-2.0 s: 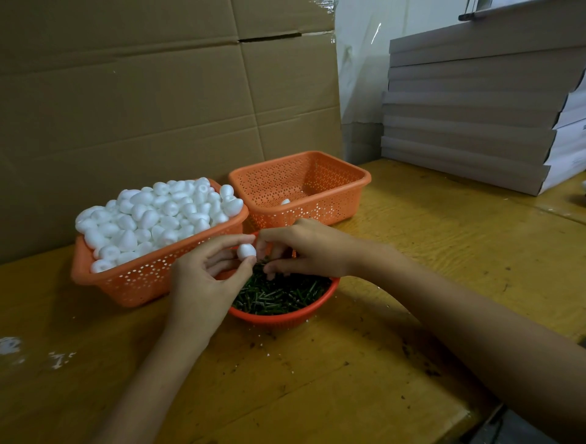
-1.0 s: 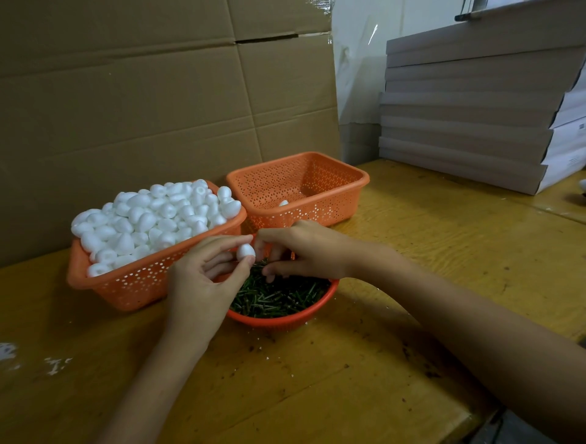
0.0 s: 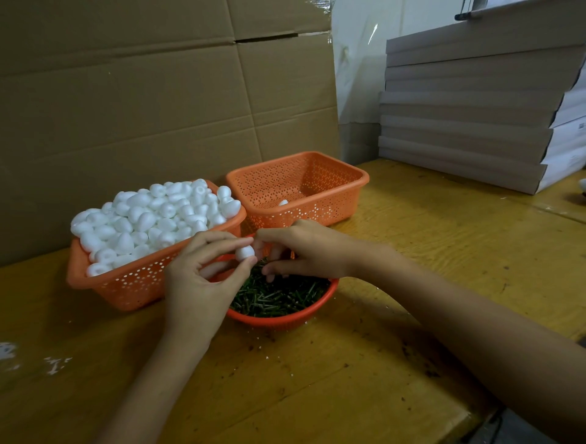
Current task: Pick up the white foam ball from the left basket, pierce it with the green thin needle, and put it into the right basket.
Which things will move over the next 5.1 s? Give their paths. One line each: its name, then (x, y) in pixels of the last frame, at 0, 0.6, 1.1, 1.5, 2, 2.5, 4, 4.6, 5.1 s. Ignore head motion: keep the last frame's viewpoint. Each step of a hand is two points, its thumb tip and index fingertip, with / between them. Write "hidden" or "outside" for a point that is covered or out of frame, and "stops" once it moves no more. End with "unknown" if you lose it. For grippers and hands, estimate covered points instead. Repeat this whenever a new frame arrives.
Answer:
thin green needle: hidden hidden hidden hidden hidden hidden (257, 264) (258, 254) (260, 252)
left hand: (251, 262)/(249, 239) (248, 264)/(250, 244) (258, 262)/(251, 243) (255, 263)/(251, 244) (258, 261)/(253, 244) (258, 262)/(254, 245) (252, 263)/(246, 242) (253, 261)/(241, 248) (256, 264)/(246, 250)
right hand: (264, 266)/(260, 254) (264, 266)/(259, 254) (265, 266)/(260, 255) (264, 266)/(260, 256) (264, 267)/(261, 255) (263, 266)/(260, 255) (266, 266)/(267, 261) (263, 255)/(263, 249) (265, 255)/(263, 237)

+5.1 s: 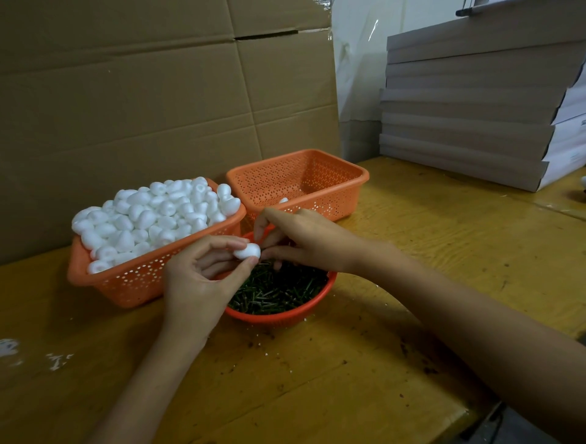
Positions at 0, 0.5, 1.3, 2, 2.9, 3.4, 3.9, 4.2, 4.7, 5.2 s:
left hand: (255, 261)/(246, 247) (255, 259)/(245, 245) (255, 258)/(245, 242) (253, 258)/(243, 241) (257, 257)/(244, 240) (255, 254)/(247, 235) (250, 250)/(244, 229) (245, 251)/(243, 230) (243, 249)/(238, 235) (249, 250)/(238, 234)
right hand: (265, 252)/(263, 234) (268, 245)/(261, 232) (263, 250)/(268, 247) (263, 252)/(265, 245) (257, 266)/(266, 262) (261, 262)/(265, 259) (263, 253)/(263, 253) (262, 252)/(262, 251) (262, 243)/(262, 243) (263, 253)/(262, 253)

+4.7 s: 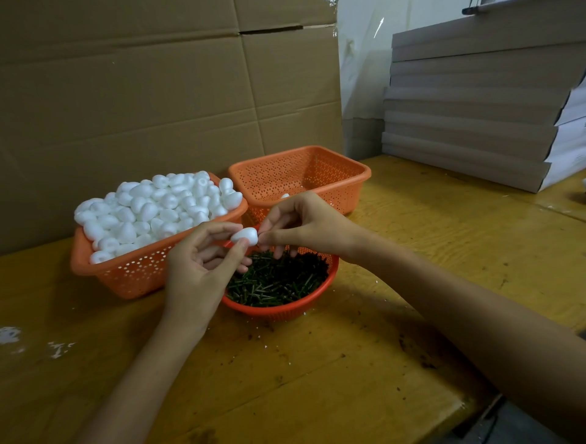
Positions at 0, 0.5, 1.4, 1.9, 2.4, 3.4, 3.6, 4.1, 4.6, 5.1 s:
white foam ball: (245, 237) (250, 239) (256, 211) (316, 176) (323, 174) (300, 188) (295, 191) stops
thin green needle: (260, 235) hidden hidden hidden (330, 178) hidden hidden hidden hidden hidden
left hand: (245, 243)/(240, 229) (250, 244)/(240, 228) (232, 229)/(232, 208) (227, 231)/(237, 223) (230, 229)/(239, 222) (167, 225)/(162, 217) (164, 231)/(154, 243) (163, 229)/(147, 264) (166, 226)/(148, 267) (161, 227)/(141, 269)
right hand: (264, 237)/(263, 237) (265, 247)/(263, 247) (269, 228)/(264, 228) (322, 179)/(328, 180) (329, 173)/(337, 174) (327, 163)/(331, 159) (327, 165)/(330, 160) (327, 166)/(329, 161) (323, 168)/(324, 163) (320, 170)/(321, 166)

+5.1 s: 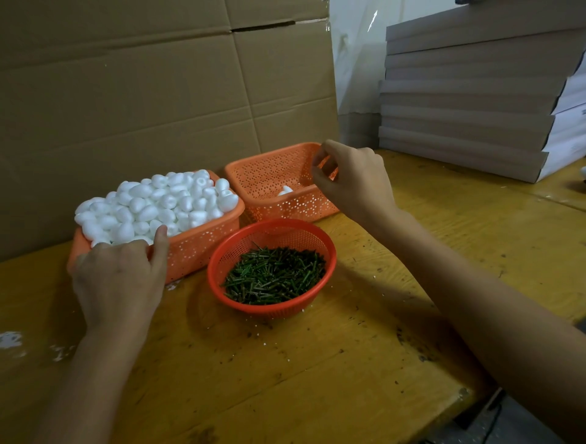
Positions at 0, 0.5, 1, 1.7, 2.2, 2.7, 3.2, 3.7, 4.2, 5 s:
white foam ball: hidden hidden (143, 239) (216, 236) (250, 239) (247, 240) (245, 233) (232, 233) (237, 235) (238, 236)
left hand: (157, 229)/(139, 270) (156, 227)/(140, 271) (148, 228)/(137, 236) (214, 234)/(219, 223) (250, 247)/(253, 224) (251, 248)/(243, 223) (244, 233)/(242, 217) (222, 223)/(227, 213) (229, 226)/(232, 218) (228, 226)/(233, 220)
right hand: (315, 166)/(316, 162) (314, 163)/(316, 159) (314, 163)/(316, 159) (259, 224)/(246, 206) (252, 248)/(245, 238) (253, 228)/(242, 215) (256, 223)/(242, 221) (272, 276)/(262, 267) (277, 277)/(264, 272) (289, 272)/(272, 272)

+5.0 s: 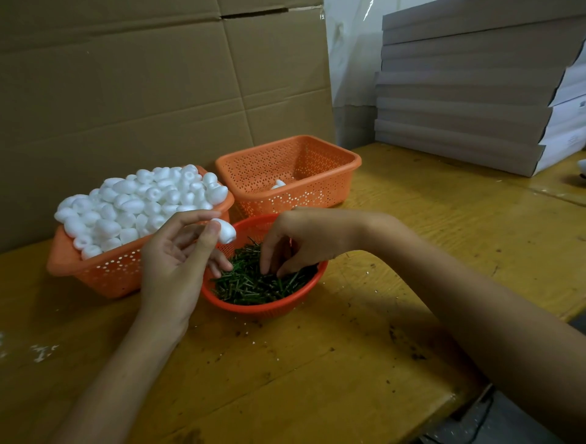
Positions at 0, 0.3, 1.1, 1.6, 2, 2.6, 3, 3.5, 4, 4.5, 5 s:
thin green needle: hidden (267, 263) (247, 230) (248, 237) (243, 237) (241, 232) (242, 233) hidden hidden hidden hidden
left hand: (215, 221)/(220, 215) (214, 223)/(218, 215) (219, 231)/(219, 215) (225, 236)/(215, 213) (224, 232)/(214, 217) (228, 237)/(215, 216) (226, 236)/(214, 218) (230, 240)/(219, 227) (232, 242)/(220, 224) (233, 242)/(222, 226) (234, 243)/(224, 228)
right hand: (279, 268)/(262, 268) (274, 261)/(257, 258) (255, 237)/(254, 229) (253, 245)/(253, 235) (253, 239)/(255, 230) (250, 234)/(255, 223) (251, 238)/(251, 225) (259, 246)/(255, 243) (258, 250)/(255, 246) stops

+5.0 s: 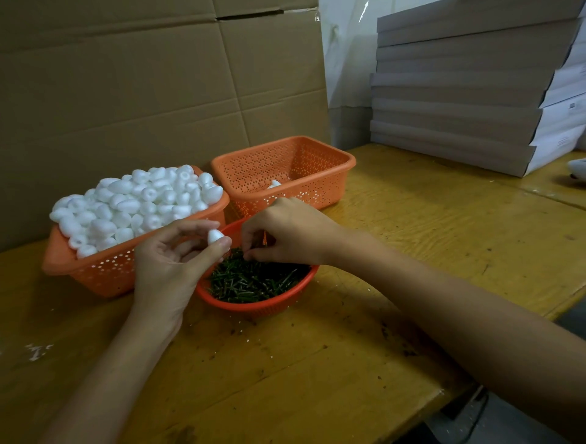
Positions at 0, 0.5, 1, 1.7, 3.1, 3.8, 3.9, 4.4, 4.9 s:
white foam ball: (216, 237) (216, 235) (213, 235) (209, 231) (205, 227) (214, 231) (218, 232) (222, 233) (222, 237)
left hand: (229, 243)/(218, 227) (218, 234)/(216, 217) (229, 241)/(216, 221) (224, 235)/(214, 216) (213, 228)/(212, 211) (222, 232)/(218, 217) (224, 235)/(220, 216) (228, 237)/(222, 216) (228, 240)/(216, 220)

